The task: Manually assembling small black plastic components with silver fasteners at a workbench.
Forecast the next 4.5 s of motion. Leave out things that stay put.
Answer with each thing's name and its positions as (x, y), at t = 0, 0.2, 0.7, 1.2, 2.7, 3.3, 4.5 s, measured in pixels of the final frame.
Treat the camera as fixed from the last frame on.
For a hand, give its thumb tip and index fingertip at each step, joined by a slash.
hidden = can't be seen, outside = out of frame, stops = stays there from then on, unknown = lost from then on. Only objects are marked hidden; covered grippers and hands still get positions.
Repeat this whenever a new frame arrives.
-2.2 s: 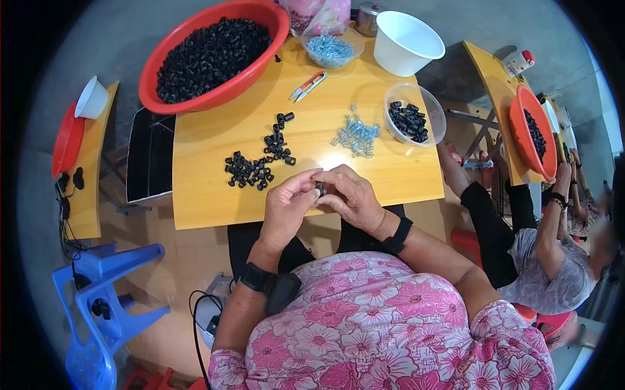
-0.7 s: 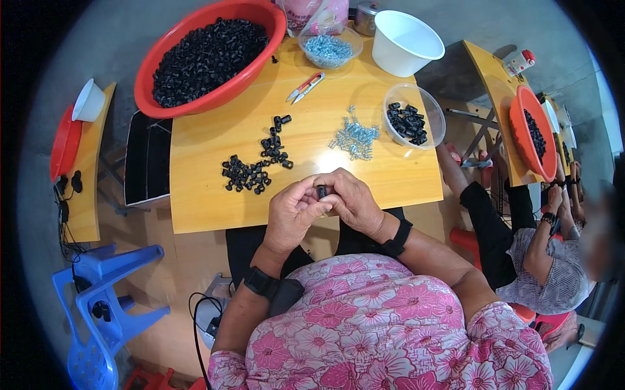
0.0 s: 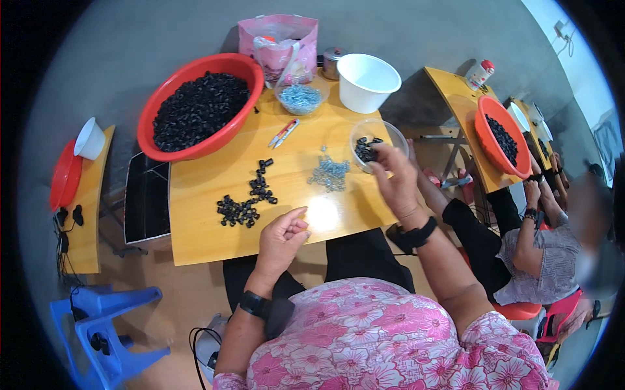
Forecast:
black plastic cord lock housing: (270, 162) (270, 162) (271, 163) (281, 178) (300, 221) stops
right hand: (373, 164)/(377, 147) (377, 159)/(376, 145) (283, 167)/(273, 156) (291, 181)/(286, 177) (320, 199)/(318, 193) (323, 183)/(319, 180) (317, 207)/(312, 203)

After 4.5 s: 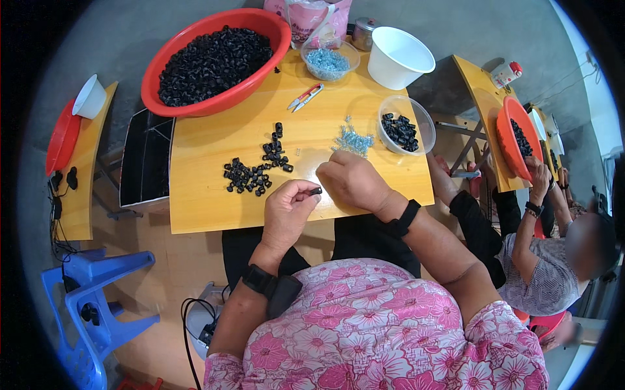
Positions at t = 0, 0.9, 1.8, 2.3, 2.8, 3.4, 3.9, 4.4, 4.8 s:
right hand: (334, 181)/(330, 176) (326, 185)/(319, 183) (325, 194)/(320, 184) (326, 197)/(320, 179) (325, 190)/(322, 183) (325, 193)/(318, 181) (320, 188)/(310, 183) (294, 163)/(293, 155) (296, 158)/(292, 153)

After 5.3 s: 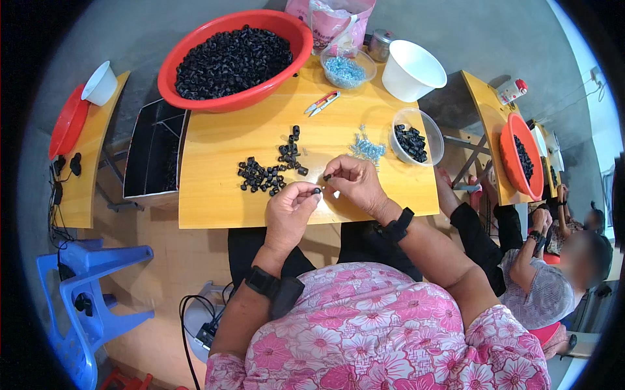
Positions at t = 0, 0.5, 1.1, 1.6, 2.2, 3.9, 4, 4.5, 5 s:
small black plastic plunger: (327, 177) (322, 188) (326, 188) (323, 189) (321, 191) hidden hidden hidden hidden
right hand: (329, 181)/(328, 180) (320, 195)/(320, 189) (331, 190)/(323, 184) (330, 192)/(323, 187) (329, 193)/(324, 187) (323, 199)/(319, 180) (322, 201)/(320, 181) stops

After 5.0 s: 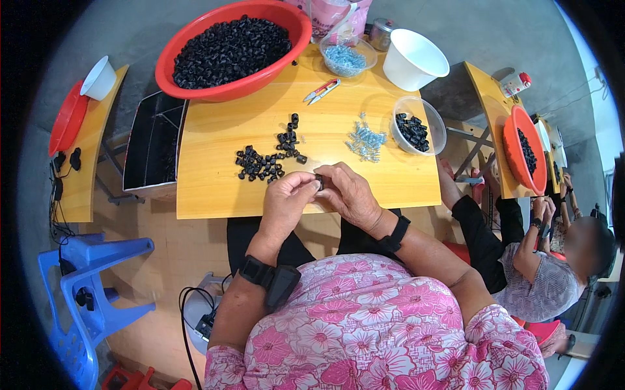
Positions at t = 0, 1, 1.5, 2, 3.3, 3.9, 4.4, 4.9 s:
black plastic cord lock housing: (319, 181) (320, 185) (322, 184) (352, 155) hidden hidden hidden hidden
black plastic cord lock housing: (301, 159) (301, 159) (301, 159) (301, 159) (309, 162) (317, 180) (310, 182) (310, 183)
left hand: (315, 184)/(318, 181) (326, 200)/(319, 170) (326, 197)/(321, 171) (322, 198)/(316, 166) (320, 197)/(317, 191) (309, 183)/(314, 180) (312, 186)/(313, 184) (317, 187)/(316, 185)
right hand: (318, 194)/(321, 172) (320, 198)/(318, 174) (322, 197)/(319, 177) (353, 165)/(356, 147) (313, 168)/(314, 159) (324, 186)/(321, 176) (323, 183)/(317, 178) (306, 158)/(304, 149)

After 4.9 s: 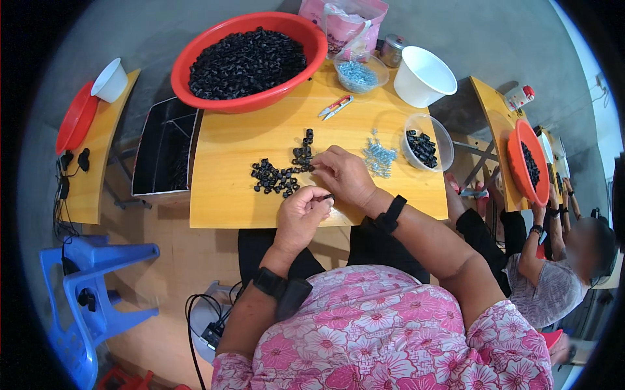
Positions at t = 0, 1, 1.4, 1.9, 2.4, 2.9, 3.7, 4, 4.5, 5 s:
small black plastic plunger: hidden (312, 166) (330, 180) (337, 201) (330, 200) (332, 193) (332, 192) (337, 188) hidden hidden
left hand: (330, 201)/(329, 199) (329, 203)/(330, 199) (323, 196)/(324, 190) (328, 202)/(329, 193) (322, 200)/(320, 192) (318, 196)/(325, 187) (320, 199)/(323, 191) (321, 198)/(323, 193) (329, 198)/(330, 192) (326, 198)/(327, 192)
right hand: (320, 172)/(318, 163) (319, 170)/(319, 163) (336, 184)/(334, 176) (344, 206)/(341, 200) (333, 207)/(331, 199) (337, 197)/(330, 190) (337, 200)/(333, 187) (339, 197)/(337, 185) (378, 172)/(375, 176) (320, 159)/(324, 155)

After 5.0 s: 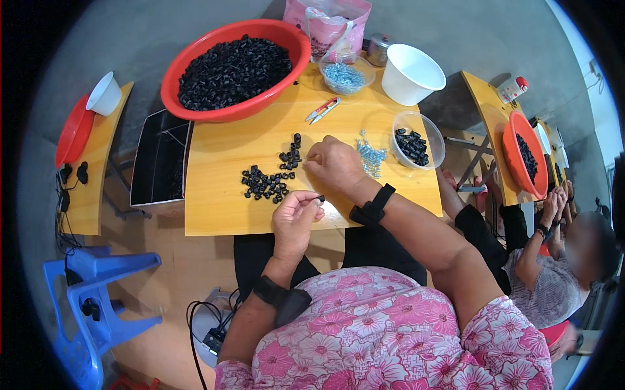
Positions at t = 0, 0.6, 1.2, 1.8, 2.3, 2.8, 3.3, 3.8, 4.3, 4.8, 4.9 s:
black plastic cord lock housing: (320, 199) (317, 196) (315, 195) (315, 199) (316, 197) (322, 204) (320, 213) stops
small black plastic plunger: hidden hidden hidden hidden hidden (340, 195) (335, 202) (329, 205) (327, 209) stops
small silver spring: (305, 162) (313, 176) (322, 193) (319, 197) (318, 197) (324, 203) (323, 212) hidden hidden hidden hidden
left hand: (317, 202)/(317, 195) (313, 200)/(314, 195) (309, 198)/(312, 192) (314, 201)/(316, 195) (312, 201)/(314, 195) (318, 209)/(319, 202) (318, 218)/(319, 210) (319, 217)/(317, 208) (319, 218)/(318, 211) (314, 214)/(313, 207) (315, 215)/(314, 207)
right hand: (310, 163)/(314, 159) (329, 173)/(328, 172) (328, 196)/(328, 191) (326, 200)/(324, 192) (340, 192)/(332, 185) (342, 193)/(334, 193) (339, 203)/(326, 198) (332, 209)/(324, 202) (330, 212)/(322, 205) (329, 225)/(320, 199) (326, 227)/(319, 199)

